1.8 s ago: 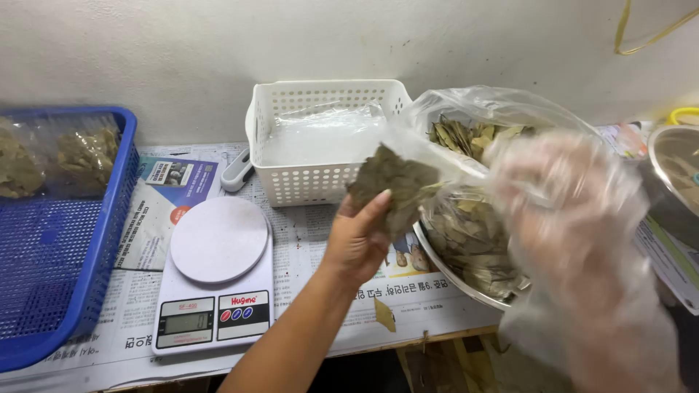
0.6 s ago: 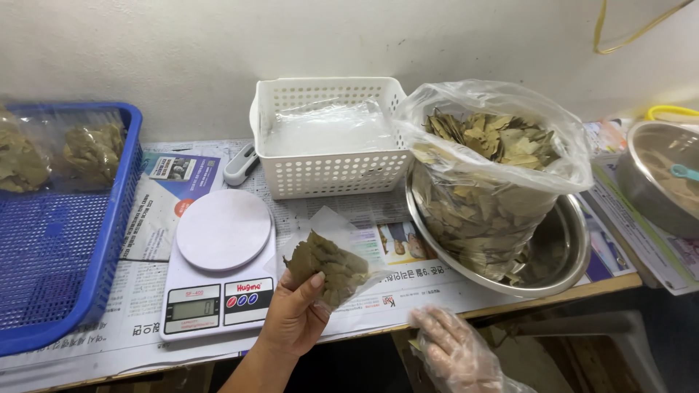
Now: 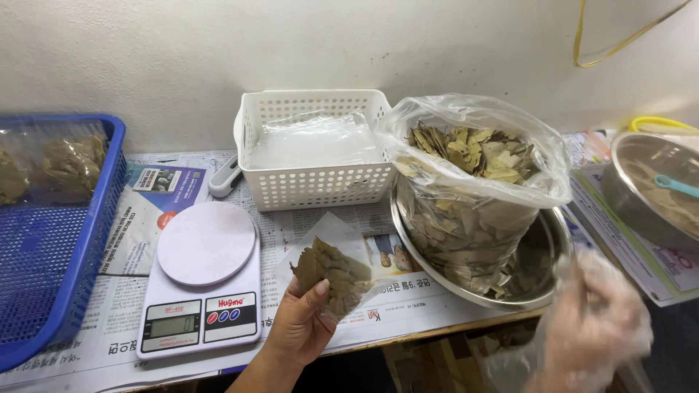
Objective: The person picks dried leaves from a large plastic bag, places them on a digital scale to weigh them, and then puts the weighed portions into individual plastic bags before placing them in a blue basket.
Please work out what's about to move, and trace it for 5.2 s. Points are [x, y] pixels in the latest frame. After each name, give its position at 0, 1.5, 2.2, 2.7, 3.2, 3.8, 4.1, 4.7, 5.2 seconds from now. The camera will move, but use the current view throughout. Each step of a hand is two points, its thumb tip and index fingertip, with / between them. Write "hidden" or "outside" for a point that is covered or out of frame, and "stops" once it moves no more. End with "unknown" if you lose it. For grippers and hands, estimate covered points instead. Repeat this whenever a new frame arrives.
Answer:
small clear bag of dried leaves: [332, 273] [177, 244] [177, 244] [189, 248] [25, 266] outside [1, 178] outside outside
left hand: [326, 286]/[326, 253] [112, 312]/[108, 262] [136, 277]/[136, 235] [203, 285]/[174, 236] [102, 259]/[59, 222] [3, 230]/[17, 225] [49, 244]/[53, 212] [41, 190]/[62, 191] [305, 151]/[320, 131]
right hand: [563, 260]/[591, 263] [221, 212]/[223, 193] [258, 211]/[284, 230] [225, 222]/[244, 231] [94, 223]/[106, 232] outside [14, 154]/[20, 149] [0, 165]/[16, 168] [350, 253]/[348, 233]

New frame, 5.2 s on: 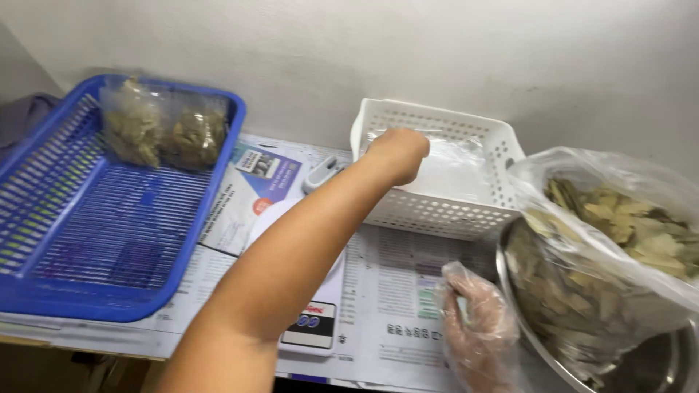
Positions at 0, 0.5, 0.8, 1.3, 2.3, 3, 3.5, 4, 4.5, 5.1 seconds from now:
small clear bag of dried leaves: hidden hidden [434, 163] [502, 189] [535, 217] [500, 220] [528, 223] [520, 244] [497, 220] [507, 219]
handful of dried leaves: hidden hidden hidden hidden hidden [558, 217] [626, 204] outside [645, 172] [672, 168]
left hand: [405, 168]/[422, 150] [413, 164]/[413, 158] [422, 143]/[410, 151] [497, 174]/[496, 182] [511, 184]/[521, 202] [480, 190]/[477, 204] [498, 195]/[493, 203] [497, 206]/[491, 212] [474, 200]/[479, 219] [489, 208]/[481, 220]
right hand: [446, 294]/[449, 272] [455, 294]/[462, 276] [460, 294]/[465, 277] [626, 251]/[666, 201] [584, 282]/[568, 282] [563, 203]/[572, 184] [618, 206]/[626, 200] outside [664, 185]/[690, 180] [695, 179]/[698, 179]

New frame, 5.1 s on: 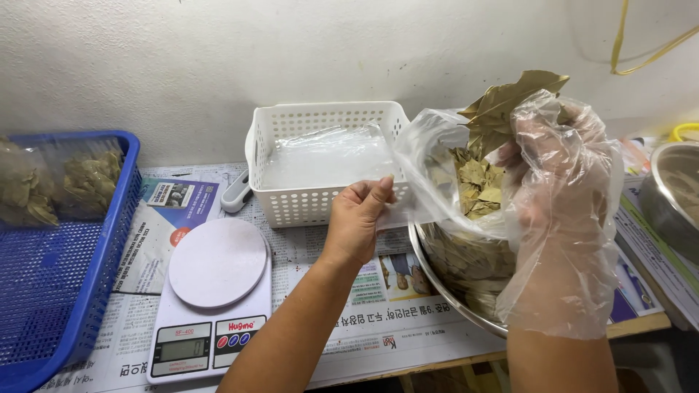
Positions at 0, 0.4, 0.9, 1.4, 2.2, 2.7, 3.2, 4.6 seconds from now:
small clear bag of dried leaves: [406, 188] [396, 179] [389, 171] [404, 160] [435, 166] [401, 207] [356, 206] [419, 189]
handful of dried leaves: [508, 107] [497, 116] [491, 118] [496, 123] [445, 157] [402, 206] [355, 202] [417, 186]
left hand: [387, 181]/[385, 194] [380, 183]/[379, 185] [372, 180]/[364, 179] [382, 168]/[375, 173] [407, 163]/[413, 150] [407, 212]/[410, 176] [360, 202]/[350, 186] [411, 179]/[405, 166]
right hand: [524, 112]/[533, 111] [519, 139]/[507, 140] [532, 149]/[518, 134] [503, 134]/[525, 134] [528, 136]/[487, 136] [420, 175]/[404, 168] [432, 158]/[450, 152] [525, 99]/[537, 82]

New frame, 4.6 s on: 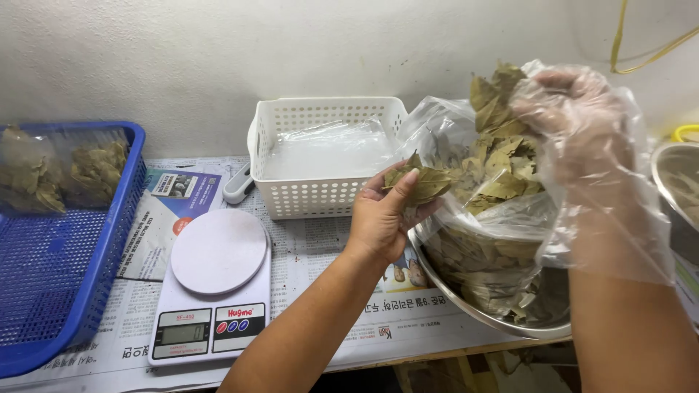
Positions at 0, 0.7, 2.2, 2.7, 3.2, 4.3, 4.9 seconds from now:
small clear bag of dried leaves: [421, 186] [421, 178] [411, 204] [396, 226] [379, 237] [333, 261] [350, 273]
handful of dried leaves: [499, 102] [469, 132] [422, 203] hidden hidden hidden hidden
left hand: [414, 175]/[408, 163] [414, 167]/[405, 157] [407, 206]/[382, 161] [371, 234]/[357, 212] [356, 257]/[340, 235] [331, 281]/[320, 248] [348, 289]/[346, 242]
right hand: [527, 98]/[539, 81] [495, 134]/[497, 113] [522, 145]/[463, 163] [425, 191]/[425, 178] [421, 205]/[402, 198] [363, 260]/[356, 236] [354, 237]/[358, 247]

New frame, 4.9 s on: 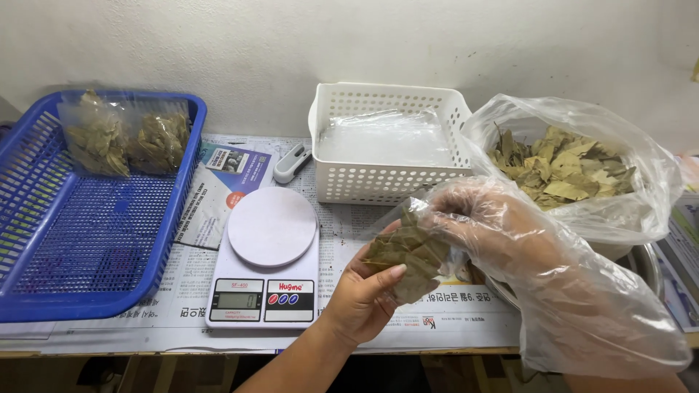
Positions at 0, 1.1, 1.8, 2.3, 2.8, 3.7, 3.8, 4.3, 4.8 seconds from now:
small clear bag of dried leaves: [408, 254] [448, 213] [429, 216] [417, 219] [405, 220] [258, 228] [257, 223] [235, 219] [235, 219]
long dark dried leaf: hidden [527, 178] [504, 155] [487, 150] [401, 197] hidden hidden hidden hidden
left hand: [403, 270]/[399, 226] [448, 225]/[437, 190] [432, 232]/[420, 186] [416, 235]/[401, 187] [405, 236]/[398, 203] [171, 287]/[152, 250] [183, 286]/[168, 249] [196, 261]/[200, 225] [234, 209]/[224, 171]
right hand: [423, 217]/[422, 228] [531, 162]/[529, 159] [596, 138]/[603, 129] [560, 117]/[544, 124] [442, 164]/[435, 165] [274, 190]/[275, 186] [274, 182]/[272, 167] [274, 180]/[253, 156] [274, 199]/[259, 162]

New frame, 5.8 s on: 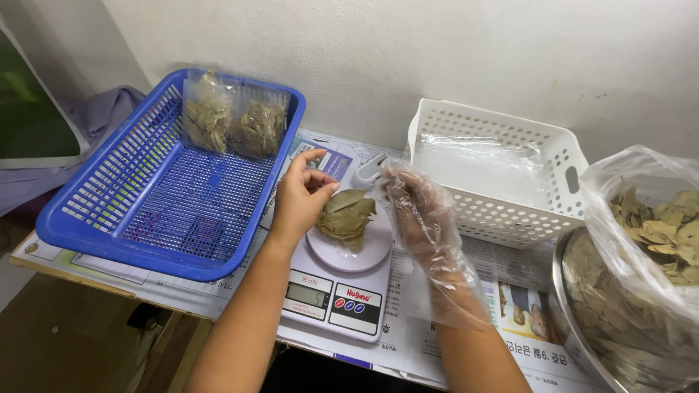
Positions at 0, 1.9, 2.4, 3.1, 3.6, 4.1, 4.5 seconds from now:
small clear bag of dried leaves: [346, 215] [420, 283] [420, 287] [442, 286] [348, 222] [347, 230] [344, 227]
small pointed dried leaf: hidden hidden [446, 282] [487, 231] hidden hidden hidden
left hand: [333, 188]/[323, 152] [416, 304]/[414, 276] [415, 304]/[417, 286] [444, 307]/[438, 267] [351, 232]/[321, 199] [335, 230]/[318, 193] [305, 196]/[304, 173]
right hand: [389, 186]/[387, 164] [482, 243]/[455, 260] [466, 231]/[474, 214] [520, 229]/[505, 234] [628, 215]/[645, 208] [417, 233]/[422, 225] [393, 217]/[399, 219]

